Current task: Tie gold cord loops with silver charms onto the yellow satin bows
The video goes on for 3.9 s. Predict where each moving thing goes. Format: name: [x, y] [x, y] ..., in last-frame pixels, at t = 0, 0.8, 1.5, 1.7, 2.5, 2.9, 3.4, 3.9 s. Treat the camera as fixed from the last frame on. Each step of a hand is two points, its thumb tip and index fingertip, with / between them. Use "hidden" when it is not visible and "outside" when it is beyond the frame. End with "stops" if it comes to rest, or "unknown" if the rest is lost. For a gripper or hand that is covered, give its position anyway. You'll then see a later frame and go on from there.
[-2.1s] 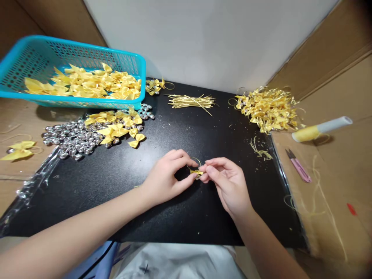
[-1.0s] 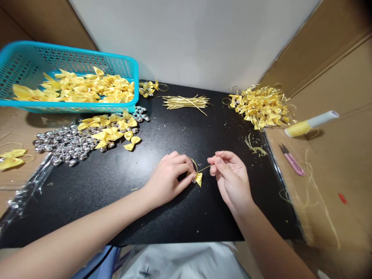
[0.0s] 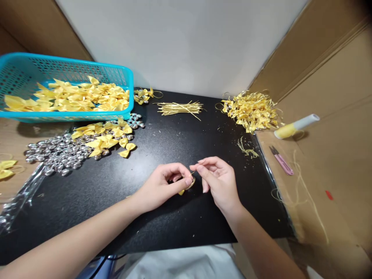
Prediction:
yellow satin bow with gold cord loop and charm: [184, 188] [173, 174] [174, 183] [177, 186] [176, 190] [176, 190] [173, 197] [173, 200]
pink thread snips: [281, 161] [281, 161] [277, 157] [274, 158] [214, 193] [206, 191] [204, 190] [204, 187]
left hand: [194, 181]/[188, 186] [187, 177]/[187, 168] [186, 172]/[188, 175] [187, 173]/[189, 177] [189, 174]/[192, 172] [189, 177]/[194, 175] [190, 179]/[193, 185] [190, 181]/[190, 188]
right hand: [197, 166]/[199, 166] [192, 171]/[190, 173] [275, 157]/[281, 159] [276, 157]/[282, 160] [212, 181]/[203, 194] [202, 180]/[194, 194] [198, 179]/[199, 194] [200, 178]/[202, 193]

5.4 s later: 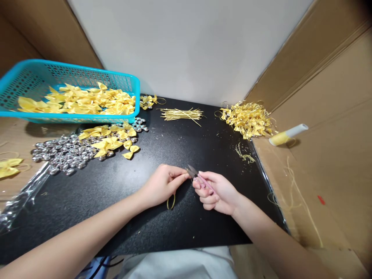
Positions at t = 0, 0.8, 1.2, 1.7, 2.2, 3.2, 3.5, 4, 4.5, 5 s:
yellow satin bow with gold cord loop and charm: [171, 197] [178, 185] [177, 180] [176, 182] [174, 186] [177, 180] [173, 169] stops
pink thread snips: [201, 181] [211, 148] [205, 142] stops
left hand: [191, 177]/[189, 189] [191, 171]/[192, 176] [187, 165]/[189, 169] [188, 167]/[190, 170] [189, 170]/[185, 182] [186, 172]/[184, 162] [179, 160]/[174, 147] [183, 169]/[178, 159] [182, 169]/[177, 165] [180, 169]/[178, 164]
right hand: [197, 172]/[200, 185] [207, 151]/[208, 158] [206, 145]/[201, 140] [206, 147]/[197, 139] [186, 168]/[183, 172] [191, 153]/[192, 159] [185, 162]/[185, 166] [180, 163]/[181, 167] [181, 170]/[182, 167] [180, 167]/[181, 165]

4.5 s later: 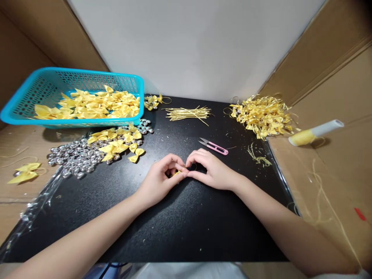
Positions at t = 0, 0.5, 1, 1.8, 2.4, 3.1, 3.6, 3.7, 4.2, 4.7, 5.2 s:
right hand: [187, 174]/[188, 172] [186, 171]/[187, 169] [186, 170]/[188, 171] [186, 167]/[188, 169] [190, 167]/[189, 167] [191, 165]/[192, 165] [192, 164]/[193, 166] stops

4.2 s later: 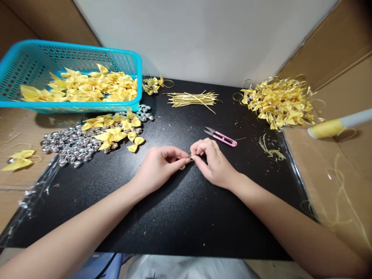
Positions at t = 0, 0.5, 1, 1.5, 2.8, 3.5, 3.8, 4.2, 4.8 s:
left hand: [189, 161]/[188, 162] [190, 161]/[189, 165] [191, 160]/[188, 165] [191, 159]/[187, 164] [191, 157]/[187, 162] [188, 158]/[187, 154] [189, 162]/[191, 160] [184, 159]/[182, 164] [187, 160]/[187, 161]
right hand: [196, 155]/[198, 159] [196, 155]/[199, 159] [196, 156]/[198, 160] [196, 157]/[196, 154] [192, 155]/[190, 161] stops

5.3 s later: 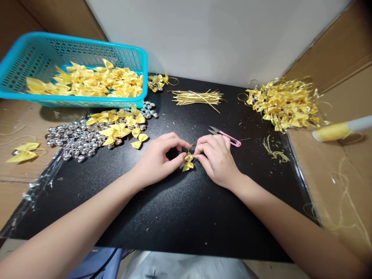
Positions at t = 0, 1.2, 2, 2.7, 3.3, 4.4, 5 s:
yellow satin bow with gold cord loop and charm: [188, 163] [188, 168] stops
left hand: [187, 154]/[191, 153] [194, 159]/[189, 165] [194, 159]/[190, 165] [193, 159]/[189, 164] [194, 158]/[189, 164] [195, 163]/[193, 164] [194, 157]/[190, 164]

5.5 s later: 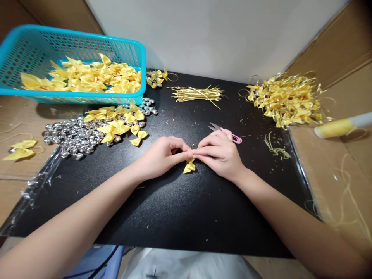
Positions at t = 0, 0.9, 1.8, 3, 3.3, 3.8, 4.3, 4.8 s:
yellow satin bow with gold cord loop and charm: [189, 165] [189, 164] [189, 172] [192, 180] [192, 171] [189, 166] [190, 166] [190, 169]
left hand: [195, 154]/[190, 162] [195, 156]/[183, 147] [192, 163]/[184, 156] [193, 169]/[185, 162] [196, 165]/[191, 156] [197, 156]/[186, 150] [197, 155]/[184, 151] [193, 155]/[184, 152]
right hand: [193, 153]/[192, 156] [192, 150]/[193, 155] [194, 150]/[196, 156] [195, 149]/[197, 157] [197, 148]/[199, 156] [217, 136]/[221, 132] [193, 159]/[195, 161] [193, 159]/[195, 165]

